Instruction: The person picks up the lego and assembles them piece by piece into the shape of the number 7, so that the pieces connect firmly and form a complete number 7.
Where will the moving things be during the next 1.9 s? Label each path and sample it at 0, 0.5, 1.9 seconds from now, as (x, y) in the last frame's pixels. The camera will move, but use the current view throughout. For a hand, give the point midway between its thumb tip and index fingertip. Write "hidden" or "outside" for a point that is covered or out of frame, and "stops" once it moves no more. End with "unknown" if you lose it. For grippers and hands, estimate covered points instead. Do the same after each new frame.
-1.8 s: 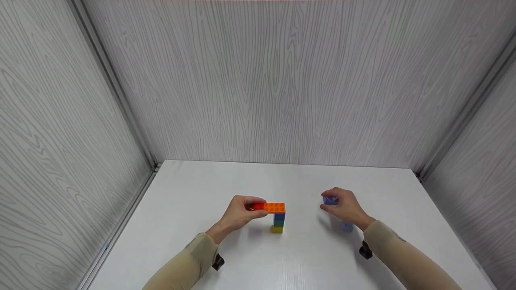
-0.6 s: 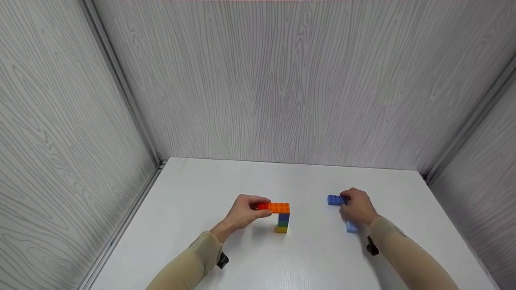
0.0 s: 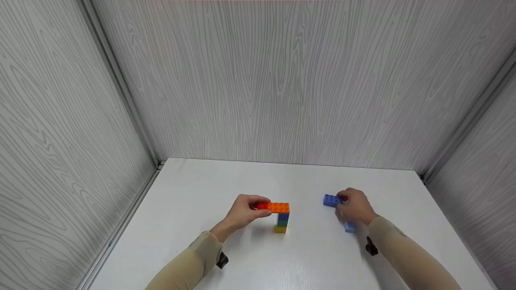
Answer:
long blue lego brick: (333, 201) (327, 199) (292, 197)
right hand: (333, 197) (327, 195) (291, 196)

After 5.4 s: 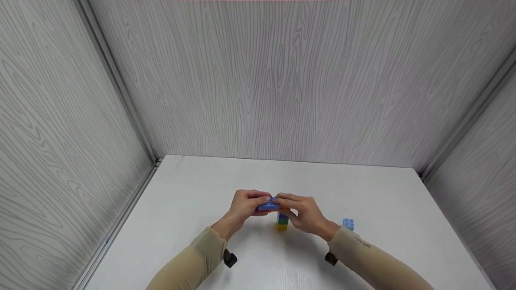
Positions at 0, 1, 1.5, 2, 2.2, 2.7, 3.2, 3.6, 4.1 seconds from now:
small light blue lego brick: (348, 224) (348, 224) (348, 224) (348, 224) (348, 224) (348, 224) (345, 222) (340, 219) (330, 214)
right hand: (272, 203) (322, 199) (341, 212) (346, 220) (346, 220) (346, 220) (343, 218) (338, 214) (326, 210)

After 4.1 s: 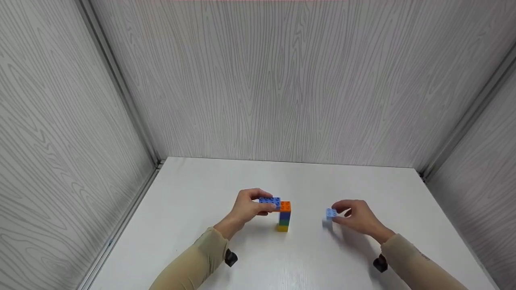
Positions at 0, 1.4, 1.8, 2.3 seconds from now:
small light blue lego brick: (331, 214) (295, 202) (289, 202) (286, 203)
right hand: (328, 210) (290, 200) (284, 200) (280, 200)

